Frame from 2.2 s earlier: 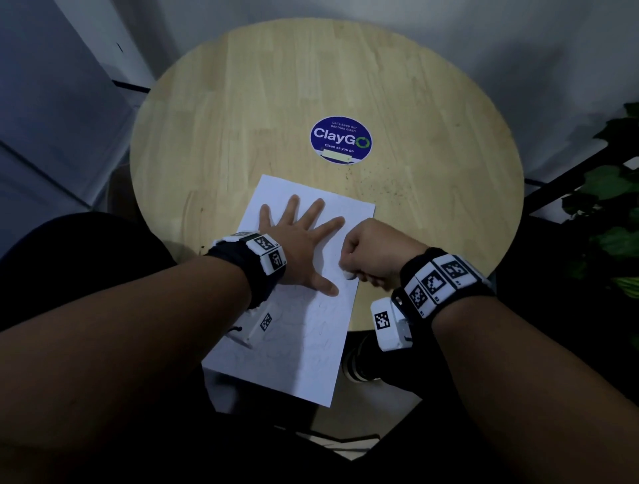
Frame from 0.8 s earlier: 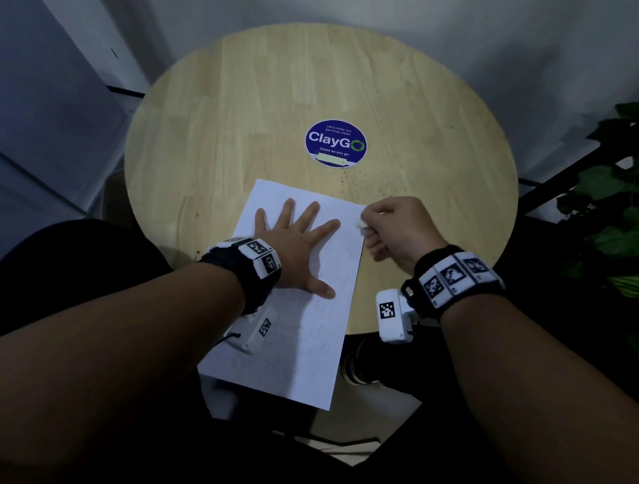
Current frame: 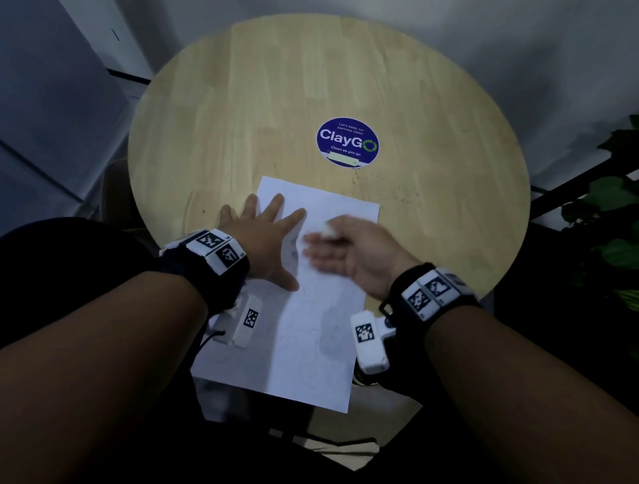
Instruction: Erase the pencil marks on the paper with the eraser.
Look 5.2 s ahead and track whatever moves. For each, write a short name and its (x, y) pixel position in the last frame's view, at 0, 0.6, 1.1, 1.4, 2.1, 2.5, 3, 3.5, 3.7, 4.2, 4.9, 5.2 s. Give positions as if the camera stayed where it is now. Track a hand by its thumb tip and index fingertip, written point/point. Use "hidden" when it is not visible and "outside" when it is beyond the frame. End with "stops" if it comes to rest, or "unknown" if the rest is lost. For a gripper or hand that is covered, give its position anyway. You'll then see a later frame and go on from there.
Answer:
small white eraser: (329, 233) (329, 234) (334, 224) (422, 167) (360, 271) (352, 289) (363, 259) (347, 293) (354, 273) (352, 264) (342, 288) (349, 267)
left hand: (299, 289)/(302, 206) (299, 289)/(299, 207) (299, 288)/(299, 208) (293, 287)/(298, 209) (351, 300)/(355, 239) (352, 311)/(354, 239) (351, 314)/(354, 240) (351, 316)/(354, 240) (350, 316)/(354, 241) (350, 316)/(353, 239) (336, 310)/(347, 242) (330, 315)/(343, 242)
right hand: (327, 230)/(327, 232) (325, 233)/(324, 234) (334, 223)/(330, 221) (431, 172)/(421, 166) (361, 261)/(362, 264) (356, 278)/(354, 283) (363, 255)/(359, 262) (354, 281)/(348, 290) (354, 267)/(350, 277) (354, 261)/(349, 270) (349, 278)/(344, 289) (347, 263)/(344, 271)

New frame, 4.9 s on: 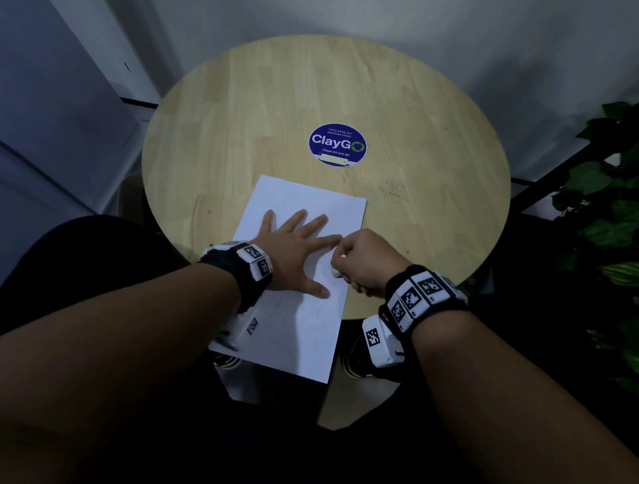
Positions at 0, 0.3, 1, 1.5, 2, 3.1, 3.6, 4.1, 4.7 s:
small white eraser: (336, 272) (342, 253) (329, 278) (336, 253) (328, 258) (320, 272) (325, 264) (327, 262) (330, 250)
left hand: (331, 292)/(340, 232) (327, 297)/(336, 232) (327, 297)/(334, 229) (327, 297)/(333, 228) (327, 297)/(329, 225) (327, 298)/(327, 223) (325, 288)/(324, 225) (320, 289)/(319, 224) (318, 292)/(320, 224)
right hand: (343, 264)/(338, 274) (340, 250)/(337, 257) (335, 268)/(331, 277) (335, 248)/(332, 258) (333, 246)/(328, 258) (326, 259)/(324, 270) (330, 253)/(326, 264) (329, 255)/(325, 265) (329, 244)/(327, 252)

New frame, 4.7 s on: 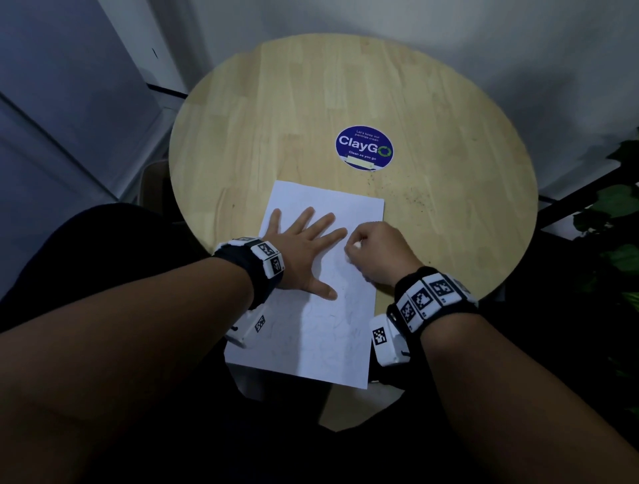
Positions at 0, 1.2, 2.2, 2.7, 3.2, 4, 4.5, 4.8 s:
small white eraser: (351, 254) (346, 255) (334, 278) (340, 252) (342, 269) (380, 217) (338, 254) (417, 214)
left hand: (336, 295)/(342, 227) (336, 294)/(341, 225) (335, 296)/(342, 227) (335, 297)/(342, 226) (335, 295)/(341, 226) (303, 301)/(311, 219) stops
right hand: (351, 248)/(348, 256) (346, 246)/(343, 255) (339, 264)/(335, 272) (340, 247)/(336, 256) (347, 258)/(342, 268) (382, 220)/(381, 216) (340, 247)/(340, 250) (421, 218)/(413, 214)

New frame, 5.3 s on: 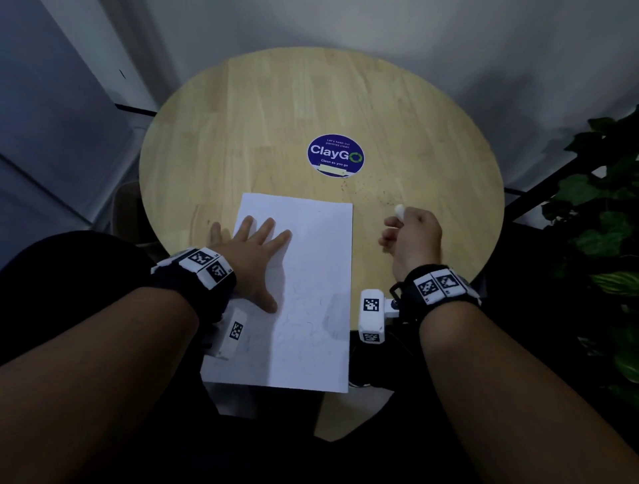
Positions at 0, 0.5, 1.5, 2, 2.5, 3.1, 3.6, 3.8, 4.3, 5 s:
small white eraser: (399, 212) (351, 263) (337, 251) (313, 259) (306, 264) (308, 270) (303, 279) (313, 252) (305, 270) (302, 254)
white paper sheet with pencil marks: (288, 286) (289, 284) (283, 286) (280, 287) (274, 289) stops
left hand: (278, 309)/(285, 229) (339, 299)/(341, 242) (289, 304)/(300, 228) (306, 301)/(302, 235) (307, 302)/(302, 234) (307, 303)/(302, 236) (305, 305)/(301, 237) (306, 302)/(302, 235) (305, 304)/(301, 235) (305, 304)/(297, 232)
right hand: (407, 218)/(399, 213) (350, 252)/(354, 256) (336, 248)/(333, 248) (317, 248)/(318, 257) (309, 257)/(304, 263) (312, 260)/(306, 265) (307, 268)/(302, 277) (313, 245)/(309, 251) (309, 259)/(302, 267) (301, 245)/(298, 256)

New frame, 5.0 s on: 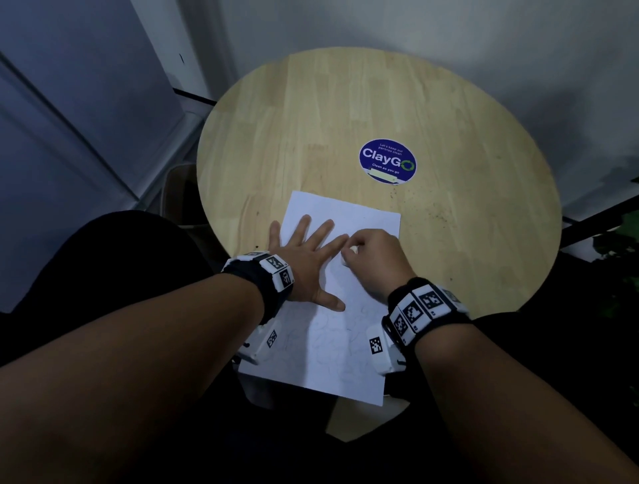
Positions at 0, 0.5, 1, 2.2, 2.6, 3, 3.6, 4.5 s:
small white eraser: (347, 257) (340, 272) (342, 282) (342, 260) (339, 264) (335, 281) (341, 274) (350, 262)
white paper sheet with pencil marks: (327, 289) (327, 289) (327, 289) (327, 289) (327, 289) (327, 289) (327, 289) (336, 304)
left hand: (345, 308)/(342, 234) (346, 307)/(343, 233) (344, 309)/(343, 235) (334, 305)/(336, 232) stops
right hand: (347, 248)/(342, 259) (345, 260)/(339, 268) (346, 271)/(342, 278) (343, 247)/(339, 256) (338, 252)/(336, 260) (336, 266)/(333, 273) (332, 277)/(327, 285) (351, 250)/(350, 258)

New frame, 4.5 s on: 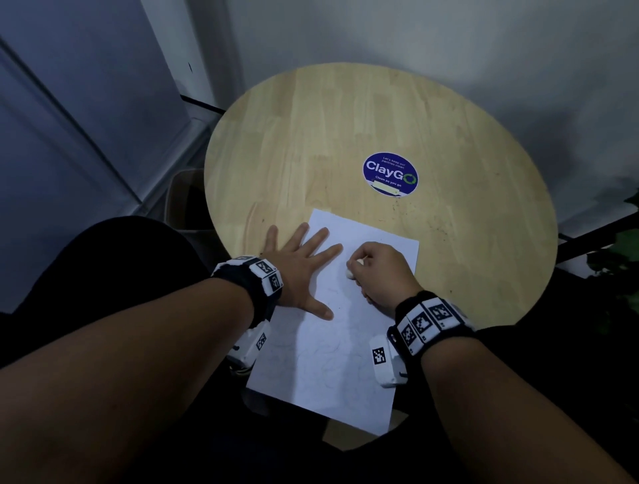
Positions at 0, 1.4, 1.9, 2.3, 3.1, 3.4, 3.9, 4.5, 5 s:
small white eraser: (352, 271) (333, 290) (342, 267) (327, 295) (337, 271) (340, 270) (343, 274) (350, 276) (344, 268)
right hand: (354, 260)/(352, 267) (336, 275)/(333, 284) (341, 257)/(338, 268) (328, 280)/(325, 288) (335, 264)/(329, 274) (338, 262)/(335, 272) (345, 261)/(342, 270) (352, 267)/(351, 278) (342, 262)/(342, 266)

